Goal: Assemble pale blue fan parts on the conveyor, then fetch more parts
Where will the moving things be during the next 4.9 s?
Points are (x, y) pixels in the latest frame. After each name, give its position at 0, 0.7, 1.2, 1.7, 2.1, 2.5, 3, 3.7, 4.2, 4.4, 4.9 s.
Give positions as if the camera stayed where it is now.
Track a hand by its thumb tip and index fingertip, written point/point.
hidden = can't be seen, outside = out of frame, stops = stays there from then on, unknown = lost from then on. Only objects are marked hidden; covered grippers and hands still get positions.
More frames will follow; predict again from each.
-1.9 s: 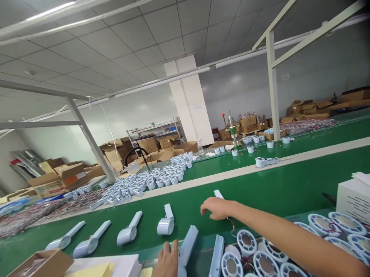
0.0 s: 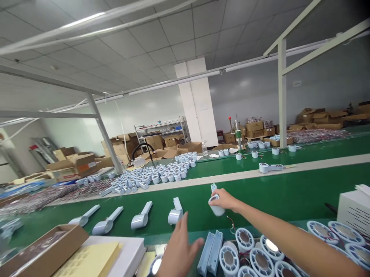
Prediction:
pale blue round fan head: (217, 206) (189, 239) hidden hidden hidden (169, 257) stops
pale blue fan handle: (214, 189) (196, 227) (199, 231) (202, 240) (198, 246) (198, 246) (198, 246) (199, 257) (201, 254) (204, 252) (204, 252)
pale blue round fan head: (175, 218) (175, 218) (175, 218) (183, 216) (183, 217) (177, 221) (160, 237) (157, 244) stops
pale blue fan handle: (177, 205) (177, 205) (177, 205) (181, 202) (191, 218) (190, 207) (187, 248) (196, 236) (195, 237) (201, 241) (197, 249)
pale blue round fan head: (139, 222) (139, 222) (139, 222) (139, 222) (139, 222) (139, 222) (139, 222) (139, 222) (139, 222) (139, 222) (160, 214)
pale blue fan handle: (147, 209) (147, 209) (147, 209) (147, 209) (147, 209) (147, 209) (147, 209) (147, 209) (147, 209) (147, 209) (169, 207)
left hand: (197, 238)/(186, 214) (188, 256)/(193, 231) (172, 266)/(173, 248) (188, 208)/(183, 212) (179, 233)/(181, 212) (172, 236)/(177, 214) (159, 246)/(160, 232) (192, 250)/(195, 239) (194, 241)/(194, 240) (198, 244)/(201, 247) unknown
right hand: (210, 204)/(212, 198) (202, 219)/(198, 221) (207, 233)/(202, 229) (206, 228)/(199, 224) (198, 220)/(190, 216) (194, 212)/(193, 204) (192, 244)/(184, 244) (207, 243)/(201, 239) (205, 238)/(203, 236) (209, 228)/(209, 228) (213, 220)/(204, 220)

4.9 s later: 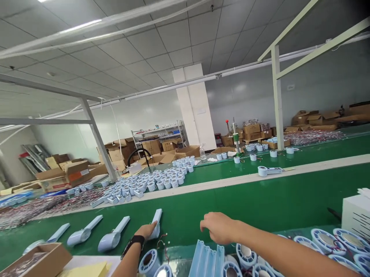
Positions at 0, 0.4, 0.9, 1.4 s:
pale blue round fan head: (159, 229) (174, 222) (166, 237) (161, 255)
pale blue fan handle: (167, 219) (186, 219) (191, 220) outside
right hand: (212, 232)/(202, 232) (196, 220)/(185, 208) (199, 222)/(197, 214) (196, 264)/(179, 265)

